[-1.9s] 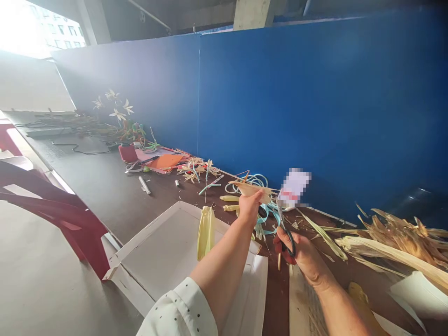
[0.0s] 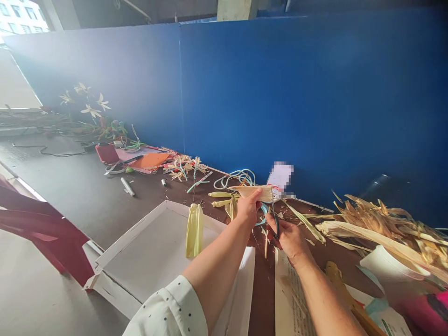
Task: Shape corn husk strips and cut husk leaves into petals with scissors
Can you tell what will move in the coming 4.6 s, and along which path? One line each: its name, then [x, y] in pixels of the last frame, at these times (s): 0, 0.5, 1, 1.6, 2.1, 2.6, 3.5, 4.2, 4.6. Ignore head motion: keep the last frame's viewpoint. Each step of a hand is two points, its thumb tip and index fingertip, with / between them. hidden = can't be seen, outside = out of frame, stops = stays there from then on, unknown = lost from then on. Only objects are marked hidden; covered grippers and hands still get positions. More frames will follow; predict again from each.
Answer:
tan corn husk piece: [254, 193] [256, 195] [262, 197] [259, 196] [264, 198] [265, 196] [279, 206] [272, 197] [276, 196]
black-handled scissors: [274, 216] [276, 219] [281, 218] [280, 218] [284, 215] [302, 213] [302, 210] [296, 210] [302, 210]
left hand: [262, 188]/[256, 190] [262, 189]/[257, 191] [269, 193]/[262, 193] [268, 192]/[260, 192] [273, 195]/[266, 196] [279, 201]/[274, 199] [284, 218]/[278, 217] [277, 207]/[274, 207] [284, 211]/[275, 210]
right hand: [266, 217]/[268, 231] [268, 218]/[270, 232] [272, 216]/[274, 232] [272, 216]/[274, 232] [275, 215]/[277, 229] [285, 212]/[284, 211] [282, 213]/[286, 209] [279, 215]/[283, 213] [284, 213]/[286, 212]

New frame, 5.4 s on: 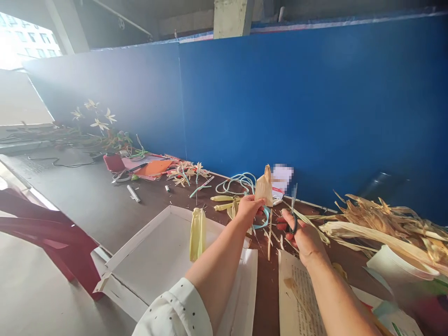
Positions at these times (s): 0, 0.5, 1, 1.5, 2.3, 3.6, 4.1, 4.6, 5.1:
tan corn husk piece: [264, 188] [256, 181] [260, 183] [261, 186] [260, 190] [262, 184] [263, 184] [270, 185] [270, 185]
black-handled scissors: [292, 211] [277, 221] [278, 219] [281, 219] stops
left hand: [267, 199]/[264, 202] [263, 192]/[259, 196] [265, 194]/[261, 197] [272, 197]/[267, 200] [275, 199]/[273, 199] [269, 195]/[265, 197] [268, 194]/[264, 199] [271, 199]/[267, 202] [271, 199]/[268, 202]
right hand: [283, 213]/[283, 219] [268, 223]/[270, 233] [269, 220]/[271, 234] [271, 218]/[272, 231] [273, 214]/[270, 225] [270, 218]/[274, 232] [268, 219]/[274, 234] [271, 216]/[274, 232] [272, 217]/[276, 232]

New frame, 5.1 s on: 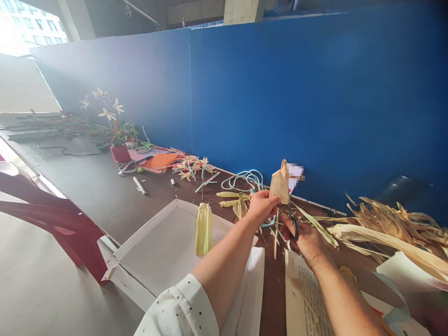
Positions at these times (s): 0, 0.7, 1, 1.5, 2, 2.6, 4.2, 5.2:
left hand: [281, 198]/[277, 201] [278, 196]/[275, 200] [279, 195]/[274, 200] [281, 197]/[275, 201] [279, 194]/[273, 200] [275, 189]/[268, 196] [279, 192]/[272, 196] [282, 192]/[274, 197]

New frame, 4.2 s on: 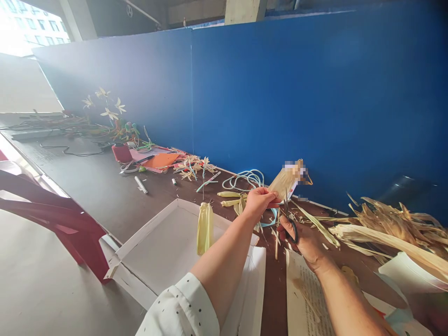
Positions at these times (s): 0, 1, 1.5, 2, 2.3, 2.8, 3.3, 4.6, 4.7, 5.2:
left hand: [281, 192]/[273, 196] [283, 192]/[276, 197] [282, 194]/[277, 197] [283, 194]/[277, 197] [284, 194]/[278, 197] [283, 192]/[278, 197] [282, 195]/[279, 198] [285, 199]/[282, 202] [287, 200]/[283, 203] [290, 202]/[287, 202]

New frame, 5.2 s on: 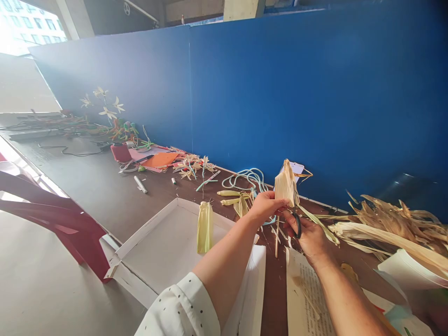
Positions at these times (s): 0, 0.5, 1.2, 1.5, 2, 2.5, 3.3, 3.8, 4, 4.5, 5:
tan corn husk piece: [285, 184] [285, 186] [284, 187] [284, 187] [284, 187] [285, 187] [287, 181] [282, 180] [282, 180] [292, 189] [297, 193]
black-handled scissors: [295, 213] [296, 212] [296, 211] [296, 212] [296, 212] [297, 212] [296, 211] [313, 209] [326, 212] [325, 213] [322, 211]
left hand: [290, 200]/[287, 201] [295, 201]/[291, 205] [296, 203]/[292, 205] [295, 203]/[290, 207] [295, 203]/[290, 207] [293, 201]/[288, 207] [286, 194]/[282, 201] [284, 194]/[280, 200] [284, 195]/[280, 199] [290, 204]/[285, 205] [294, 207]/[292, 208]
right hand: [284, 213]/[285, 227] [286, 213]/[286, 226] [287, 213]/[286, 225] [286, 213]/[287, 226] [285, 212]/[288, 227] [286, 213]/[288, 226] [287, 211]/[283, 223] [296, 209]/[293, 215] [305, 209]/[302, 212] [299, 209]/[303, 206] [297, 210]/[299, 210]

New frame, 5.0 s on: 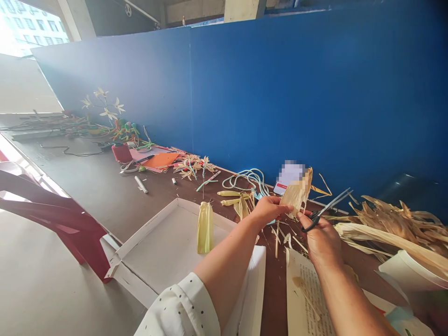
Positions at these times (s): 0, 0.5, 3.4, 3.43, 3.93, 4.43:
tan corn husk piece: [297, 193] [296, 193] [271, 182] stops
black-handled scissors: [322, 212] [320, 211] [289, 216] stops
left hand: [295, 208]/[292, 208] [296, 209]/[292, 210] [283, 194]/[282, 194] stops
right hand: [297, 211]/[299, 211] [295, 211]/[298, 211] [279, 216]/[281, 230] [279, 217]/[281, 230] stops

